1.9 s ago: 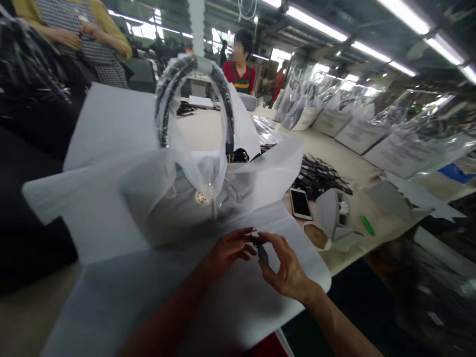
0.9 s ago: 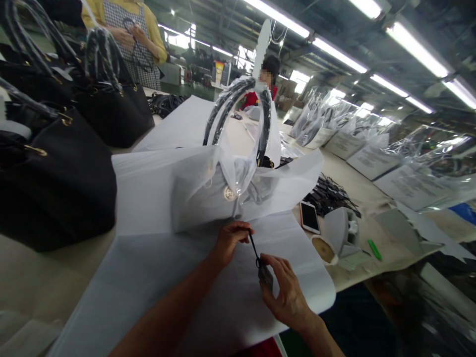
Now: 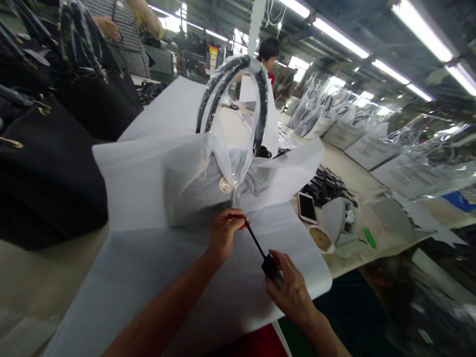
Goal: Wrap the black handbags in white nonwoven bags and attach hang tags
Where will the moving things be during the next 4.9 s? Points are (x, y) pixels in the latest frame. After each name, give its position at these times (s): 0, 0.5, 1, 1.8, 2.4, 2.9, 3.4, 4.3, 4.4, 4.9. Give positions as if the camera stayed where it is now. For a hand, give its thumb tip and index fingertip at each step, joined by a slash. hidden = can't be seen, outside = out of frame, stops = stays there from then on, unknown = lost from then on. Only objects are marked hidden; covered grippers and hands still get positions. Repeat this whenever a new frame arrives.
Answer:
black hang tag with cord: (271, 269) (247, 254) (255, 254) (256, 245) (234, 211) (229, 202) (229, 201) (227, 202) (230, 202) (231, 206)
white nonwoven wrapping sheet: (201, 180) (201, 180) (201, 180) (217, 196) (220, 197) (214, 200) stops
left hand: (245, 218)/(242, 213) (245, 219)/(246, 214) (236, 213)/(240, 208) (213, 176)/(209, 179) (195, 155)/(203, 152) (206, 149)/(212, 144) (205, 149)/(207, 146) (193, 146)/(192, 148) (188, 143)/(184, 145) (185, 160)/(187, 162)
right hand: (273, 277)/(269, 252) (244, 228)/(242, 226) (240, 222)/(239, 226) (247, 204)/(247, 209) (223, 162)/(222, 166) (216, 152)/(215, 155) (213, 150)/(211, 155) (209, 160)/(207, 161) (208, 162)/(206, 162) (211, 168)/(207, 168)

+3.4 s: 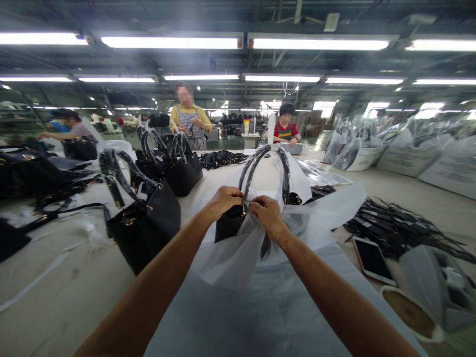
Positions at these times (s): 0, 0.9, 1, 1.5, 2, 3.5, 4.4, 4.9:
black hang tag with cord: (266, 245) (263, 245) (264, 246) (265, 250) (275, 243) (246, 212) (245, 219) (243, 218)
white nonwoven wrapping sheet: (253, 243) (253, 243) (253, 243) (253, 243) (249, 249) (271, 238) stops
left hand: (245, 203)/(246, 201) (237, 203)/(236, 204) (234, 202)/(232, 203) (232, 213)/(233, 214) (243, 229)/(233, 228) (239, 253)/(230, 249) (221, 225)/(220, 224) (232, 228)/(238, 221)
right hand: (250, 203)/(249, 206) (248, 210)/(246, 211) (247, 212)/(245, 211) (249, 217)/(247, 216) (255, 218)/(256, 212) unknown

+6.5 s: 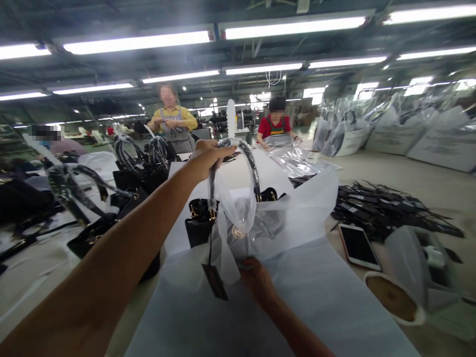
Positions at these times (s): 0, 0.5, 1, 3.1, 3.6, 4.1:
black hang tag with cord: (215, 282) (249, 253) (240, 254) (237, 163) stops
black handbag with gold emblem: (234, 228) (225, 224) (220, 223) (244, 154) stops
white nonwoven wrapping sheet: (249, 233) (239, 241) (231, 242) (245, 156) stops
black handbag with gold emblem: (119, 248) (119, 248) (119, 248) (126, 250) (204, 255) (243, 258)
left hand: (236, 150)/(225, 154) (232, 143)/(222, 145) unknown

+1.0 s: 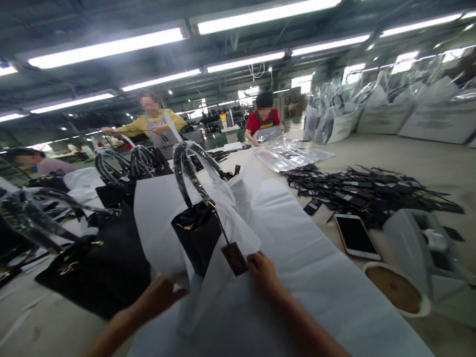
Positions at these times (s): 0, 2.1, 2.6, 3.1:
black hang tag with cord: (234, 259) (222, 163) stops
black handbag with gold emblem: (207, 230) (227, 153) stops
white nonwoven wrapping sheet: (223, 248) (222, 157) stops
black handbag with gold emblem: (100, 266) (97, 277) (193, 267) (240, 262)
right hand: (251, 260)/(244, 262) (245, 263)/(242, 265) (292, 254)/(287, 258) (292, 252)/(283, 254)

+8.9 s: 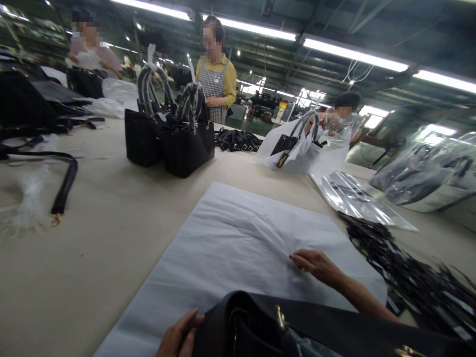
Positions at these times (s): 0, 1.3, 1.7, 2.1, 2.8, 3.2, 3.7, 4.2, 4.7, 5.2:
black handbag with gold emblem: hidden hidden hidden hidden outside hidden outside outside (330, 354) (319, 341)
white nonwoven wrapping sheet: (253, 263) (253, 257) (265, 257) (277, 291) hidden hidden outside outside outside outside
right hand: (291, 255)/(291, 261) (281, 235)/(294, 222) (296, 227)/(294, 227) unknown

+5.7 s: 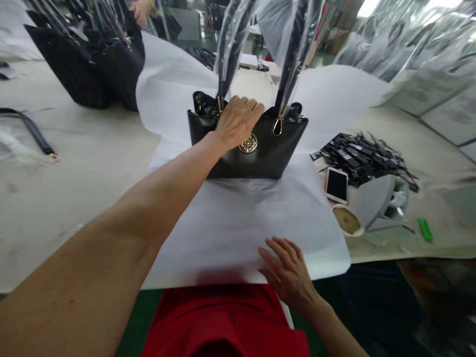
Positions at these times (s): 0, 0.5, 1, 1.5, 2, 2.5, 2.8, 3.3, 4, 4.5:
black handbag with gold emblem: (247, 145) (248, 145) (249, 146) (249, 146) (248, 144) (244, 137) (246, 130) (240, 126) stops
white nonwoven wrapping sheet: (245, 188) (244, 193) (246, 196) (247, 196) (247, 195) (245, 165) (253, 146) (257, 144) (253, 147) (246, 144)
left hand: (255, 114)/(260, 114) (251, 115)/(262, 114) (251, 115)/(263, 114) (255, 115)/(262, 113) (251, 115)/(262, 113) (253, 106)/(257, 108) (256, 79)/(260, 85) (256, 147)/(262, 125) (270, 131)/(269, 97) (247, 137)/(256, 128)
right hand: (266, 263)/(262, 247) (242, 247)/(243, 228) (239, 265)/(234, 250) (234, 270)/(232, 243) (239, 245)/(233, 232) (273, 130)/(264, 130) (264, 99)/(253, 96) (260, 92)/(255, 96) (254, 76)/(251, 88) (252, 110)/(247, 119)

